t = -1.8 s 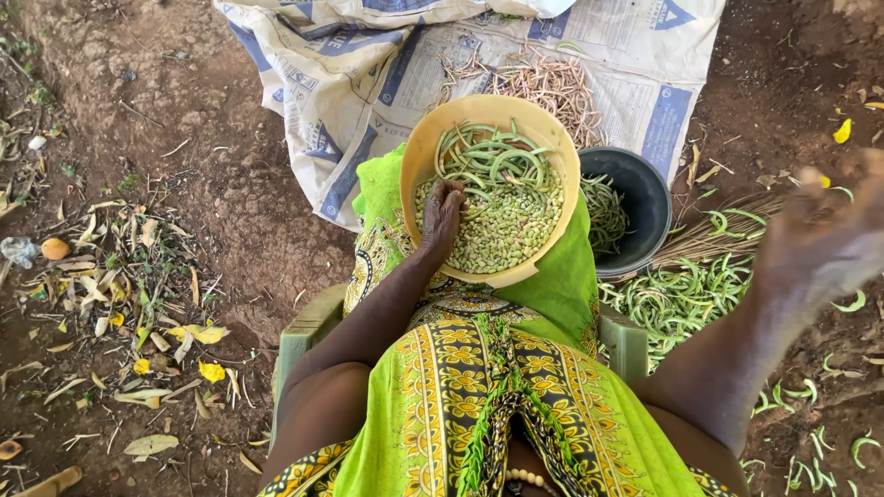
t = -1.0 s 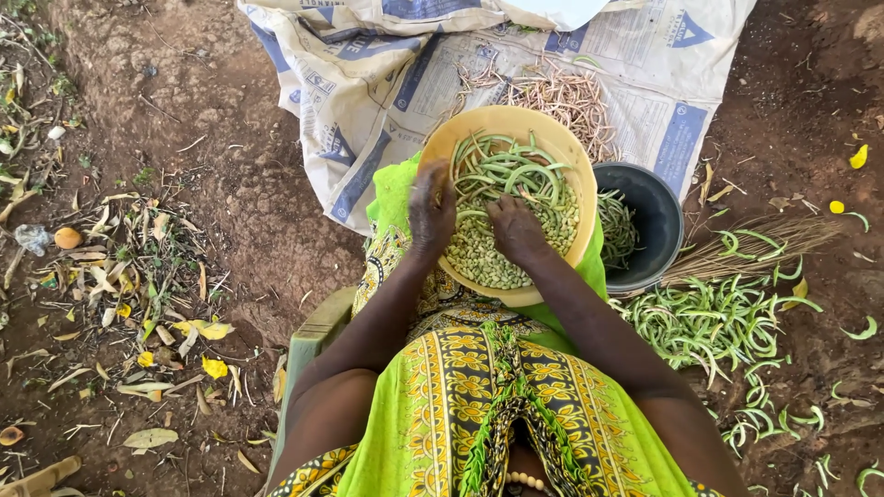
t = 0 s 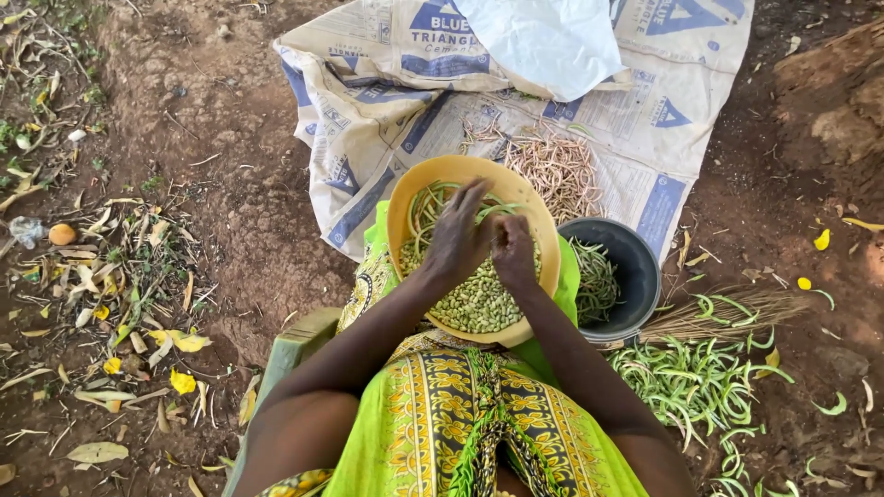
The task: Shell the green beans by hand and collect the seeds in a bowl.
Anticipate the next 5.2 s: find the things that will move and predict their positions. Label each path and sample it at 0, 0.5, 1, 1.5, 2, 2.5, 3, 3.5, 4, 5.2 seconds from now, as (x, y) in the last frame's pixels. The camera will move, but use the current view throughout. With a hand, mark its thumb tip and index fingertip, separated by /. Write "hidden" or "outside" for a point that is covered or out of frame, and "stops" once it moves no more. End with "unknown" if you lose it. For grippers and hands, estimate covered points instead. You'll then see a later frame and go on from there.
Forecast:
yellow plastic bowl: (474, 250) (474, 250) (474, 250) (500, 259) (507, 247) stops
green bean pod: (500, 210) (534, 202) hidden hidden hidden hidden hidden hidden hidden hidden
left hand: (490, 219)/(490, 189) (502, 230)/(503, 219) (501, 228)/(503, 221) (496, 229)/(504, 224) (507, 242)/(514, 234) (501, 250)/(505, 247) (498, 238)/(492, 251) (495, 238)/(496, 236) (501, 225)/(503, 231) (490, 223)/(495, 238)
right hand: (492, 227)/(493, 223) (512, 212)/(517, 219) (554, 223)/(582, 199) (579, 275)/(596, 257) (510, 216)/(515, 223) (507, 227)/(511, 235) (498, 233)/(500, 238) (501, 232)/(503, 233) (497, 232)/(502, 228) (500, 225)/(503, 226)

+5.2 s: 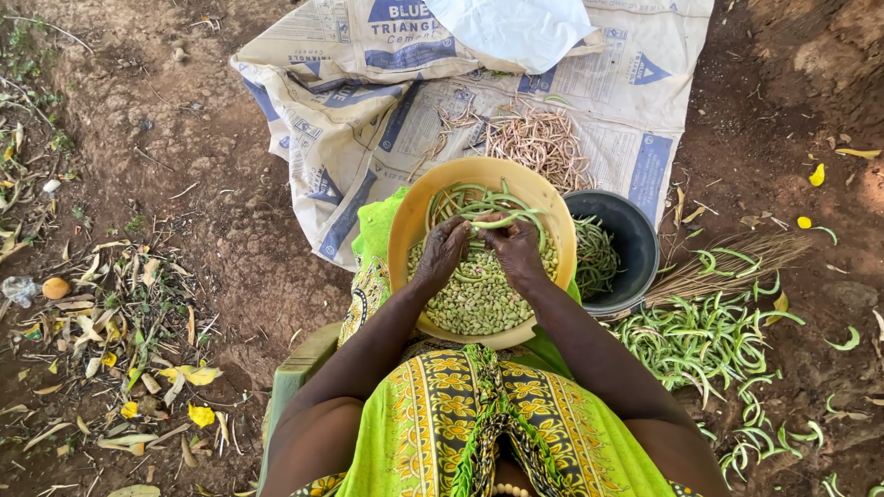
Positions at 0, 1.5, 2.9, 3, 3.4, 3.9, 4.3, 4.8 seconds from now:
green bean pod: (506, 220) (483, 224) (482, 218) (483, 217) (475, 220) (476, 229) (474, 223) (471, 220)

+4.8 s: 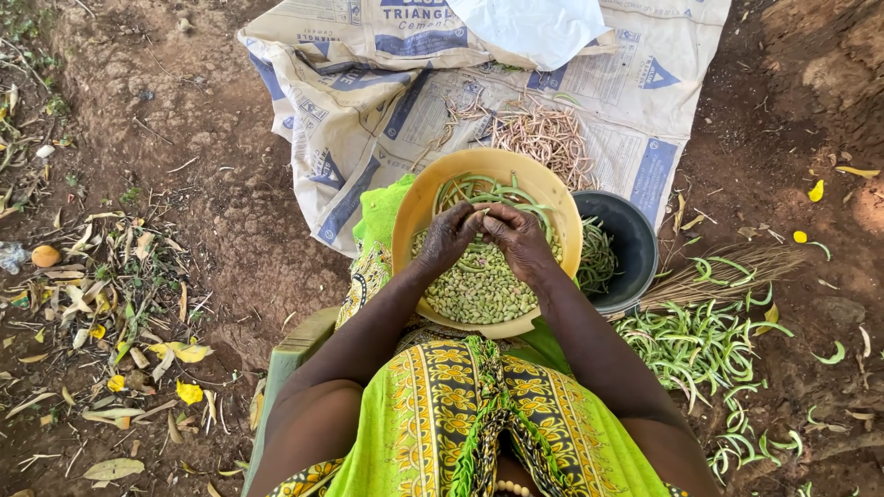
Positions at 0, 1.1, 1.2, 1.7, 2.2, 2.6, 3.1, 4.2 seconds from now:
green bean pod: (481, 211) (495, 215) (501, 215) (495, 218) (529, 197) hidden hidden hidden
left hand: (481, 213)/(481, 219) (475, 232)/(488, 224) (475, 229)/(485, 224) (468, 228)/(481, 226) (480, 224)/(490, 216) (476, 213)/(481, 214) (485, 217)/(482, 202) (475, 217)/(481, 217)
right hand: (483, 218)/(479, 205) (525, 191)/(518, 192) (532, 187)/(525, 188) (521, 193)/(514, 196) (519, 195)/(523, 188) (502, 221)/(499, 214) (496, 204)/(496, 207) (484, 214)/(485, 212)

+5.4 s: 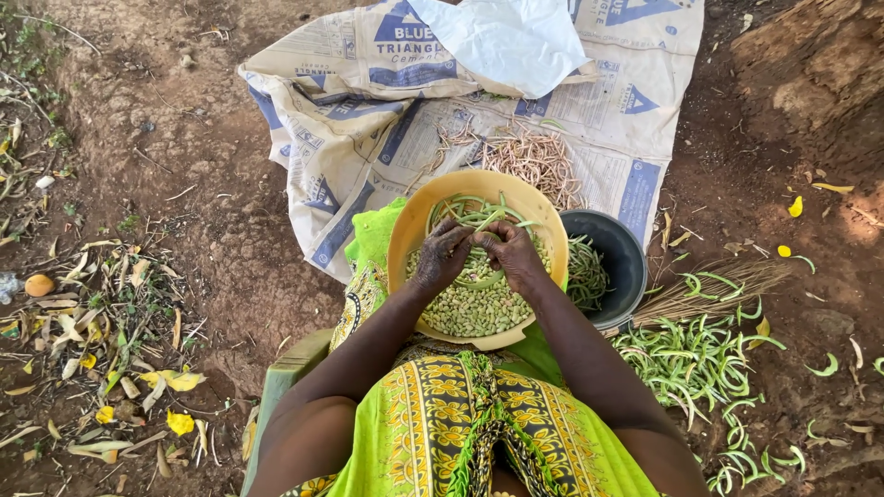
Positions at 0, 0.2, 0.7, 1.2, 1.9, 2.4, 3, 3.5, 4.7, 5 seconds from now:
green bean pod: (488, 220) (489, 221) (484, 218) (487, 208) (480, 210) (464, 211) (466, 215) (463, 221) (458, 226) (455, 223)

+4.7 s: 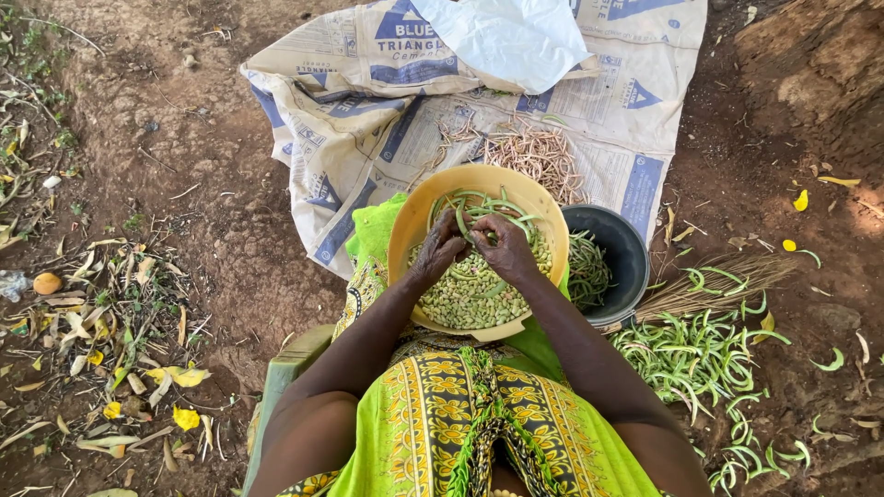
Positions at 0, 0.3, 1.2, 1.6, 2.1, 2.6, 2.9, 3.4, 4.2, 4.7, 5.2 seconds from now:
green bean pod: (461, 221) (459, 218) (460, 213) (459, 215) (471, 228) (459, 210) (463, 216) (481, 218) (494, 215) stops
left hand: (466, 239)/(470, 219) (475, 231)/(471, 218) (463, 225)/(466, 202) (460, 221)/(466, 223) (458, 218)/(464, 220) (469, 220)/(462, 221) (468, 222)/(463, 224) (479, 234)/(473, 229) (481, 243)/(483, 242) (474, 236)/(477, 239) (478, 233)/(478, 239)
right hand: (474, 230)/(473, 228) (475, 226)/(474, 226) (475, 236)/(472, 224) (467, 232)/(469, 229) (495, 213)/(483, 218) (462, 234)/(467, 238) (466, 237)/(472, 245) (475, 227)/(481, 231) stops

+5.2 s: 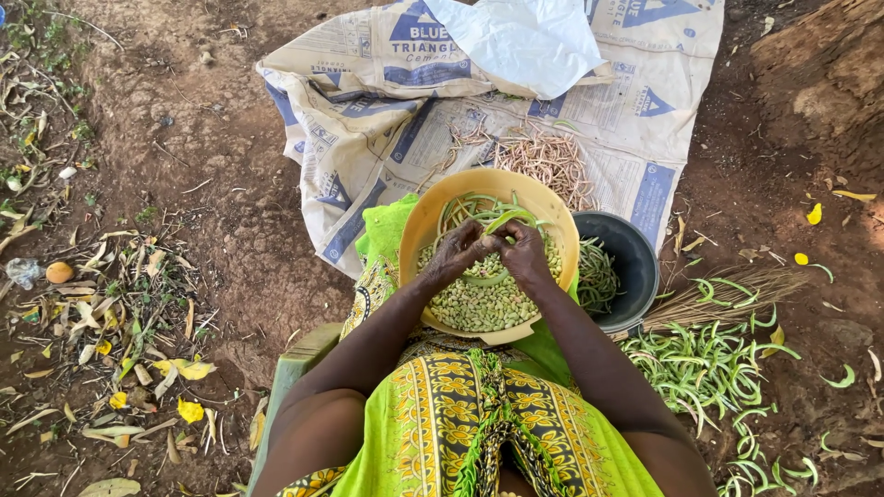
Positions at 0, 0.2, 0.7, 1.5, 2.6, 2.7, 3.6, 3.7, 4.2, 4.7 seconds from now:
green bean pod: (506, 218) (506, 218) (508, 229) (514, 216) (532, 202) (534, 197) (518, 201) (517, 205) (515, 211) (516, 216)
right hand: (485, 235)/(488, 235) (486, 235)/(490, 236) (481, 244)/(483, 240) (492, 224)/(492, 235) (511, 210)/(501, 225) (524, 203)/(510, 218) (506, 212)/(506, 209) (502, 218)/(507, 207) (497, 220)/(510, 210) (500, 217)/(515, 209)

